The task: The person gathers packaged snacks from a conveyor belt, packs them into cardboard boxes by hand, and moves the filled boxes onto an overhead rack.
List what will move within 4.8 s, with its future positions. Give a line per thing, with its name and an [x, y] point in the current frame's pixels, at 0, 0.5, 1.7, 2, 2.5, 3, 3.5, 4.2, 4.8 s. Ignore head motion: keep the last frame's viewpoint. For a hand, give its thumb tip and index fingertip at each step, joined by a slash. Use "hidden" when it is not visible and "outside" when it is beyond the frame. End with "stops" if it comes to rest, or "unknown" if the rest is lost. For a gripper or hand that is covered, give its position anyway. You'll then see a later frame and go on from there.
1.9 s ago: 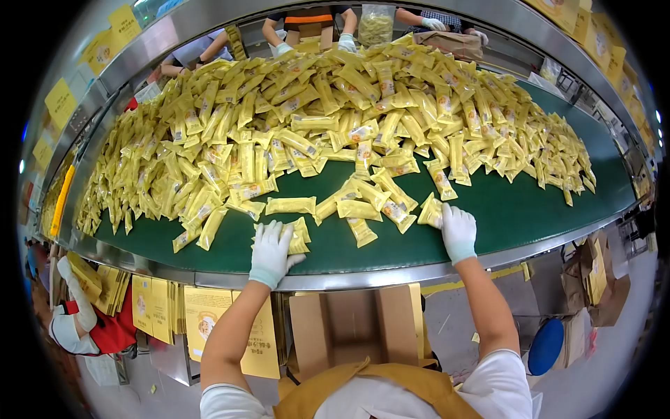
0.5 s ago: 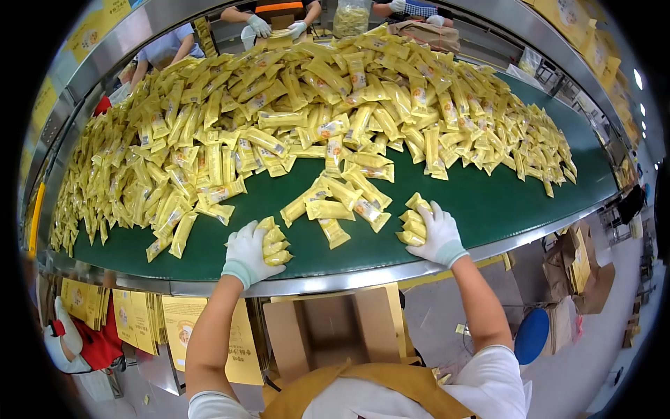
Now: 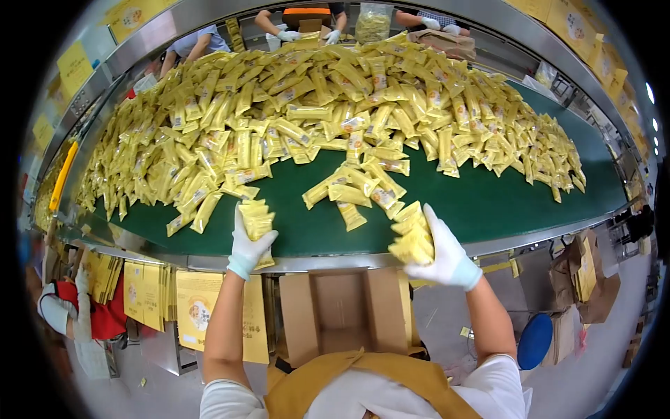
bunch of yellow snack packets: [256, 225] [255, 288] [343, 296] stops
bunch of yellow snack packets: [412, 236] [342, 309] [339, 342] [338, 337] [345, 330] stops
bunch of yellow snack packets: hidden hidden hidden hidden hidden [285, 189] [287, 234] [302, 234] [314, 226]
bunch of yellow snack packets: hidden hidden hidden hidden [370, 177] [349, 188] [376, 212] [357, 215] [354, 203]
left hand: [274, 233]/[246, 203] [229, 316]/[257, 234] [348, 297]/[358, 272] [343, 308]/[356, 281] [212, 177]/[196, 175] [301, 200]/[289, 177] [294, 239]/[299, 221] [306, 246]/[305, 225] [305, 227]/[308, 220]
right hand: [407, 270]/[430, 205] [348, 341]/[330, 278] [344, 352]/[342, 329] [349, 352]/[348, 333] [364, 198]/[375, 167] [344, 189]/[359, 177] [392, 222]/[406, 198] [361, 229]/[366, 213] [366, 208]/[365, 198]

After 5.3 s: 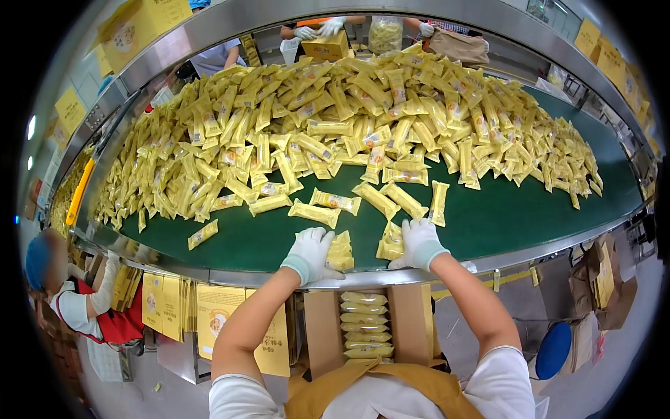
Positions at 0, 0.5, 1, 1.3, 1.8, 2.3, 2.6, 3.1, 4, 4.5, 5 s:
bunch of yellow snack packets: [336, 251] [321, 221] [321, 238] [319, 240] [318, 298] [372, 317] [370, 309] [362, 309] stops
bunch of yellow snack packets: [395, 242] [403, 204] [412, 243] [412, 241] [367, 339] [360, 356] [357, 357] [367, 346] stops
bunch of yellow snack packets: hidden hidden hidden hidden hidden hidden hidden [273, 195] [301, 225] [294, 223] [348, 252]
yellow snack packet: hidden hidden [438, 204] [438, 204] [438, 204] [438, 204] [438, 204] [438, 204] [433, 228] [426, 226] [427, 221]
left hand: [337, 275]/[331, 231] [318, 242]/[319, 203] [321, 263]/[320, 219] [325, 263]/[309, 213] [312, 325]/[329, 256] [369, 325]/[376, 292] [364, 322]/[377, 290] [296, 200]/[282, 186] [313, 239]/[306, 223] [288, 238]/[284, 210] [345, 259]/[349, 243]
right hand: [393, 267]/[408, 227] [382, 203]/[401, 195] [408, 269]/[415, 223] [408, 268]/[422, 216] [376, 360]/[352, 327] [361, 372]/[348, 339] [361, 373]/[359, 345] [428, 172]/[432, 164] [437, 238]/[436, 220] [419, 238]/[437, 224] [433, 228]/[434, 215]

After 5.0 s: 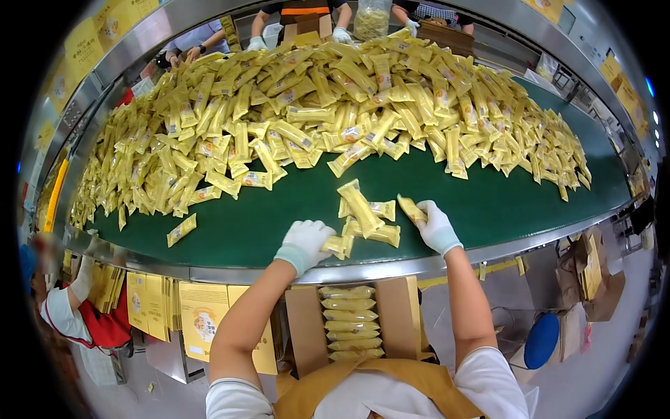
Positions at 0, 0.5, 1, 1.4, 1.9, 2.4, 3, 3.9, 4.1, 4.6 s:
bunch of yellow snack packets: [331, 245] [327, 244] [326, 243] [328, 243] [327, 244] [328, 244] [295, 241] [280, 244] [344, 303] [350, 315]
bunch of yellow snack packets: [367, 215] [367, 215] [367, 215] [367, 215] [367, 215] [358, 200] [382, 222] [355, 330] [348, 354] [353, 366]
yellow snack packet: [412, 212] [438, 237] [457, 259] [468, 270] [399, 233] hidden hidden hidden hidden hidden
left hand: [328, 253]/[331, 235] [326, 253]/[326, 235] [325, 254]/[327, 234] [326, 255]/[328, 235] [326, 254]/[327, 234] [329, 256]/[329, 234] [314, 257]/[305, 224] [294, 261]/[268, 222] [345, 322]/[336, 273] [359, 344]/[365, 314]
right hand: [419, 219]/[420, 206] [445, 248]/[442, 226] [482, 255]/[457, 248] [489, 279]/[452, 266] [412, 247]/[406, 224] [373, 207]/[370, 204] [377, 241]/[386, 203] [369, 344]/[354, 292] [358, 369]/[337, 338] [372, 369]/[365, 351]

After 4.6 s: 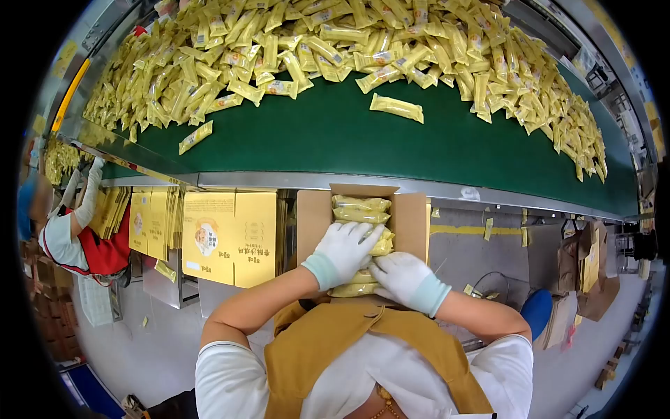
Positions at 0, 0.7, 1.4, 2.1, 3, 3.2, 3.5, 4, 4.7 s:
open cardboard box: [362, 245] [362, 256] [399, 166] hidden hidden hidden hidden hidden hidden
bunch of yellow snack packets: [363, 225] [362, 234] [426, 156] hidden hidden hidden hidden hidden hidden
bunch of yellow snack packets: [361, 279] [362, 288] [372, 168] hidden hidden hidden hidden hidden hidden
stack of flat yellow cartons: hidden hidden [364, 242] [364, 242] [358, 233] [360, 230] [360, 228] [282, 229] [234, 237]
left hand: [368, 260]/[379, 226] [361, 270]/[352, 220] [356, 200]/[338, 174] unknown
right hand: [378, 291]/[374, 268] [384, 210]/[384, 202] [468, 174]/[467, 183] unknown

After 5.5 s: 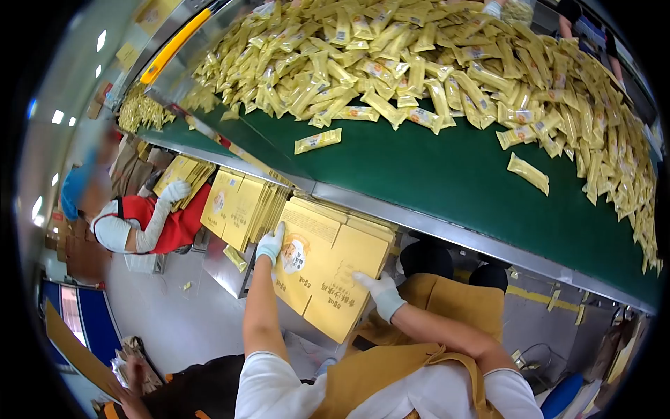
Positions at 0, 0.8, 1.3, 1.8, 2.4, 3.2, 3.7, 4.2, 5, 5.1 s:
stack of flat yellow cartons: [322, 267] [383, 271] [518, 222] [511, 297] [463, 311] [468, 300] stops
loose heap of yellow snack packets: hidden hidden hidden hidden hidden hidden [543, 91] [518, 97] [519, 159] [519, 159]
left hand: [283, 223]/[273, 231] [280, 262]/[291, 241] [421, 214]/[406, 168] [450, 253]/[430, 221] [432, 270]/[414, 267] [430, 271]/[405, 256] [455, 141]/[450, 115] [512, 72]/[494, 54] [515, 110]/[497, 104] [518, 73]/[505, 64]
right hand: [354, 275]/[361, 271] [443, 271]/[446, 241] [572, 261]/[573, 213] [581, 284]/[570, 267] [528, 296]/[515, 297] [525, 298]/[531, 293] [594, 208]/[600, 193] [532, 90]/[543, 86] [558, 132]/[554, 126] [558, 98]/[558, 91]

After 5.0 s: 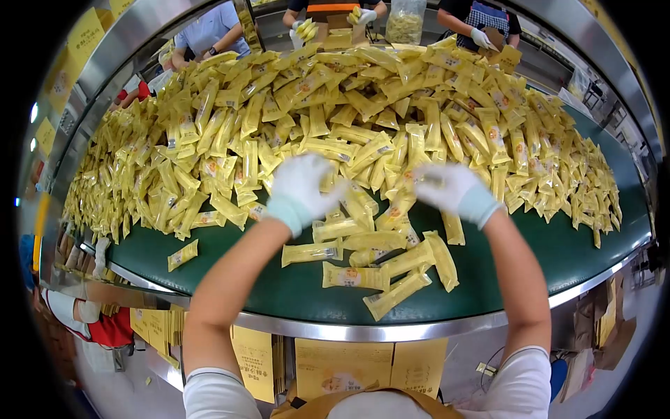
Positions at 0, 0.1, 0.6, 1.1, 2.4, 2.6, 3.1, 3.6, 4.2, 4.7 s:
stack of flat yellow cartons: [368, 369] [368, 369] [368, 369] [368, 369] [369, 378] [369, 389] outside stops
flat yellow carton: hidden hidden hidden hidden [369, 378] [368, 387] outside outside outside outside
loose heap of yellow snack packets: [372, 236] [372, 236] [378, 214] [372, 240] [373, 258] stops
left hand: [346, 184]/[327, 179] [348, 129]/[337, 118] [377, 139]/[353, 132] [348, 200]/[343, 189] [316, 358]/[290, 339] [311, 370]/[291, 347] outside outside outside outside
right hand: [413, 190]/[416, 175] [414, 136]/[420, 121] [396, 142]/[409, 135] [404, 193]/[419, 181] [428, 357]/[449, 343] [435, 371]/[449, 350] [484, 394]/[484, 365] [475, 405]/[499, 384] outside outside/[466, 387]

